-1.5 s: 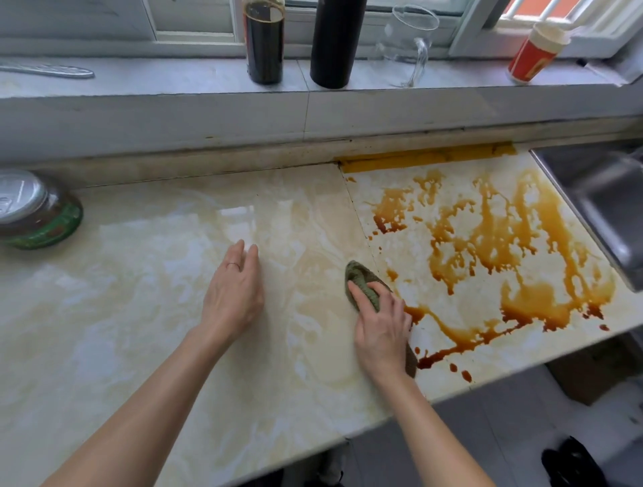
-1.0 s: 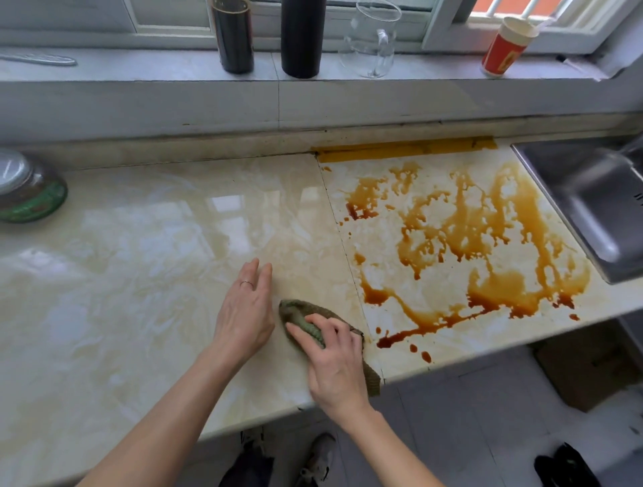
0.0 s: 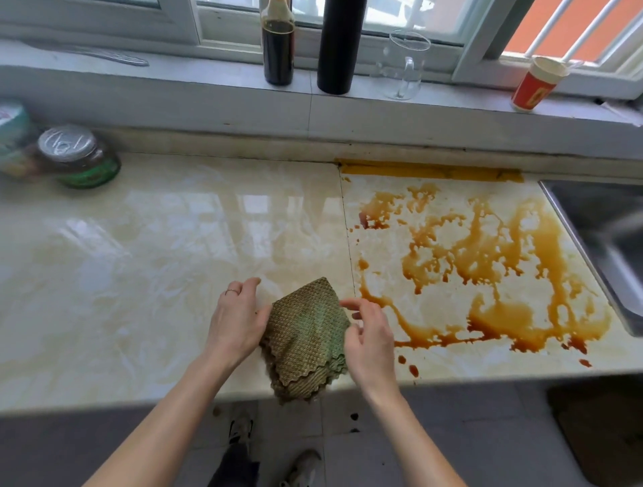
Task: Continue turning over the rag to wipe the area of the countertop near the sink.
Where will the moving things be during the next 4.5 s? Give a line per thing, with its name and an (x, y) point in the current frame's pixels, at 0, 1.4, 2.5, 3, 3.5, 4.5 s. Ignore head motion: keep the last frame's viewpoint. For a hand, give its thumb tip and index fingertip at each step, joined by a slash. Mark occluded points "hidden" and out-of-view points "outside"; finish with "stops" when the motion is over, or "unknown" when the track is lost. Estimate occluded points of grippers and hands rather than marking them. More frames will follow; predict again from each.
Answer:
olive green rag: (304, 339) (322, 324) (377, 337) (374, 350) (379, 332) (388, 291)
left hand: (265, 303)/(255, 277) (274, 295)/(280, 271) (305, 308)/(311, 281) (310, 315)/(316, 289) (298, 314)/(309, 286) (293, 292)/(307, 273)
right hand: (356, 326)/(341, 304) (337, 334)/(316, 302) (374, 339)/(357, 309) (372, 359)/(350, 335) (377, 336)/(354, 312) (374, 289)/(372, 261)

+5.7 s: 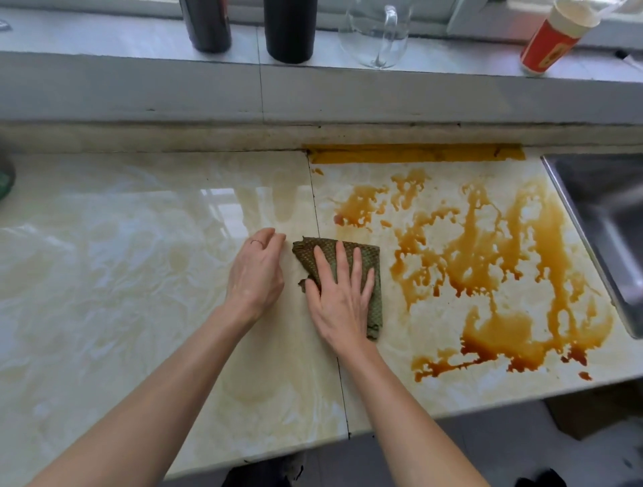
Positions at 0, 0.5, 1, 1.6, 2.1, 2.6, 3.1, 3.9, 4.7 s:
olive green rag: (341, 281) (341, 247) (327, 204) (367, 186) (363, 198) (345, 246) (350, 272) (370, 314) (399, 364)
left hand: (270, 256)/(279, 234) (270, 222)/(278, 192) (276, 217)/(282, 183) (269, 216)/(281, 183) (270, 218)/(281, 181) (272, 222)/(282, 185) (266, 225)/(283, 191) (298, 278)/(311, 240) (334, 362)/(344, 320)
right hand: (311, 279)/(320, 246) (313, 239)/(323, 211) (298, 199)/(296, 170) (342, 174)/(342, 153) (336, 187)/(340, 161) (321, 240)/(317, 212) (328, 269)/(322, 238) (353, 316)/(341, 286) (377, 373)/(372, 333)

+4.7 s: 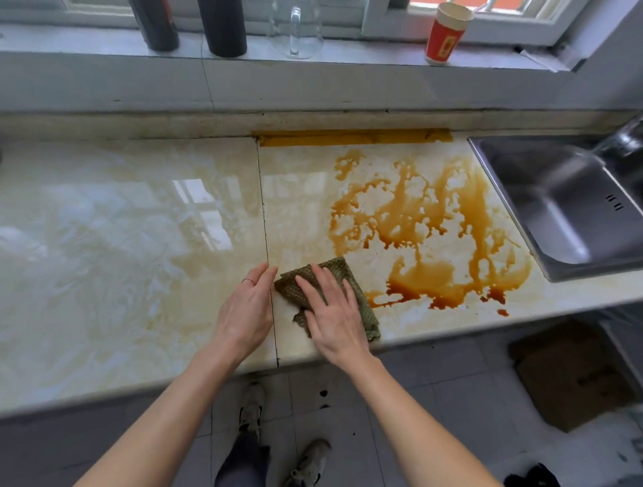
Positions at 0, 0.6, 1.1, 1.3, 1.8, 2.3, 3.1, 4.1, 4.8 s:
olive green rag: (328, 301) (335, 324) (373, 316) (361, 317) (355, 305) (353, 283) (353, 275) (347, 253) (349, 219)
left hand: (262, 293)/(274, 261) (271, 307)/(281, 275) (296, 302)/(302, 269) (298, 301)/(303, 270) (285, 289)/(287, 255) (281, 295)/(286, 251) (283, 273)/(287, 272) (297, 231)/(301, 217) (288, 237)/(298, 217)
right hand: (308, 311)/(302, 274) (316, 357)/(300, 321) (356, 334)/(342, 302) (341, 336)/(329, 302) (335, 320)/(320, 289) (331, 294)/(323, 268) (331, 280)/(323, 251) (323, 257)/(322, 230) (328, 213)/(328, 194)

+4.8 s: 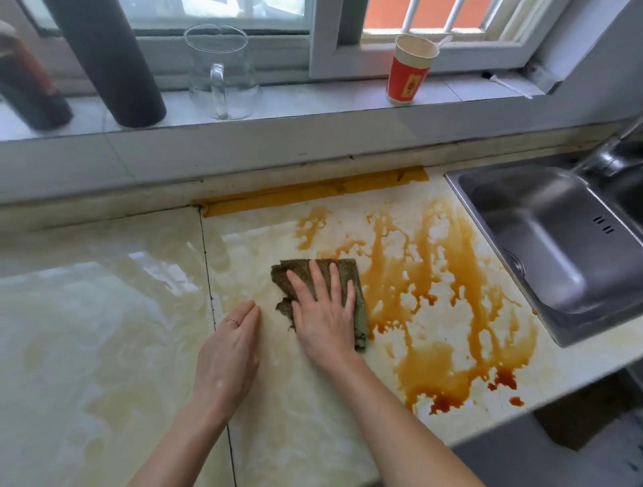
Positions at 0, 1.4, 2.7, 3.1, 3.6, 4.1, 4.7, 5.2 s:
olive green rag: (321, 301) (313, 256) (324, 214) (328, 227) (313, 273) (310, 311) (327, 329) (333, 386)
left hand: (247, 343)/(257, 310) (242, 273)/(242, 248) (241, 281)/(240, 237) (245, 281)/(240, 235) (241, 281)/(239, 237) (237, 281)/(240, 245) (235, 347)/(239, 302) (264, 389)/(262, 342)
right hand: (294, 300)/(292, 271) (286, 256)/(284, 229) (298, 213)/(303, 190) (304, 226)/(307, 203) (292, 273)/(284, 246) (292, 323)/(278, 293) (303, 334)/(297, 301) (309, 404)/(291, 364)

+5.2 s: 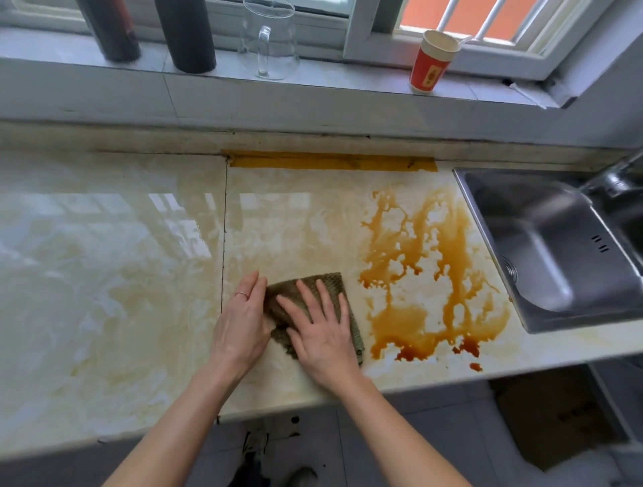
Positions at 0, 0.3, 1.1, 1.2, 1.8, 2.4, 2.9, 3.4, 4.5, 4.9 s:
olive green rag: (314, 317) (326, 333) (375, 351) (380, 354) (421, 340) (405, 331) (399, 313) (388, 304) (378, 260) (370, 271)
left hand: (256, 306)/(261, 269) (265, 321)/(270, 283) (280, 329)/(283, 289) (281, 327)/(284, 288) (280, 330)/(285, 289) (289, 327)/(291, 296) (298, 307)/(306, 272) (313, 278)/(317, 245) (300, 260)/(312, 229) (303, 259)/(312, 236)
right hand: (291, 327)/(282, 294) (300, 347)/(291, 314) (350, 369)/(344, 334) (362, 375)/(350, 342) (402, 341)/(397, 310) (383, 337)/(374, 305) (375, 321)/(366, 289) (362, 307)/(353, 279) (351, 257)/(350, 233) (337, 272)/(334, 246)

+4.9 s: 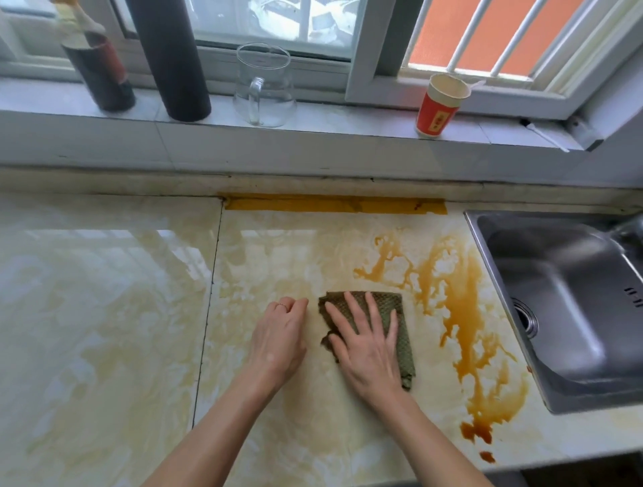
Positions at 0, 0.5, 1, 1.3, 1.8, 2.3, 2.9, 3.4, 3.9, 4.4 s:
olive green rag: (367, 334) (358, 331) (367, 316) (372, 287) (370, 287) (379, 281) (395, 249) (408, 243) (403, 235) (440, 231)
left hand: (291, 321)/(304, 293) (297, 313)/(309, 290) (300, 306)/(309, 284) (301, 299)/(311, 278) (309, 293)/(317, 273) (323, 270)/(323, 243) (331, 263)/(331, 231) (328, 263)/(334, 246) (363, 242)/(362, 220) (364, 251)/(361, 221)
right hand: (330, 334)/(329, 302) (326, 351)/(311, 320) (343, 315)/(344, 287) (348, 285)/(346, 258) (345, 289)/(344, 259) (359, 281)/(351, 255) (382, 246)/(369, 224) (392, 241)/(386, 212) (387, 232)/(373, 208) (431, 222)/(424, 201)

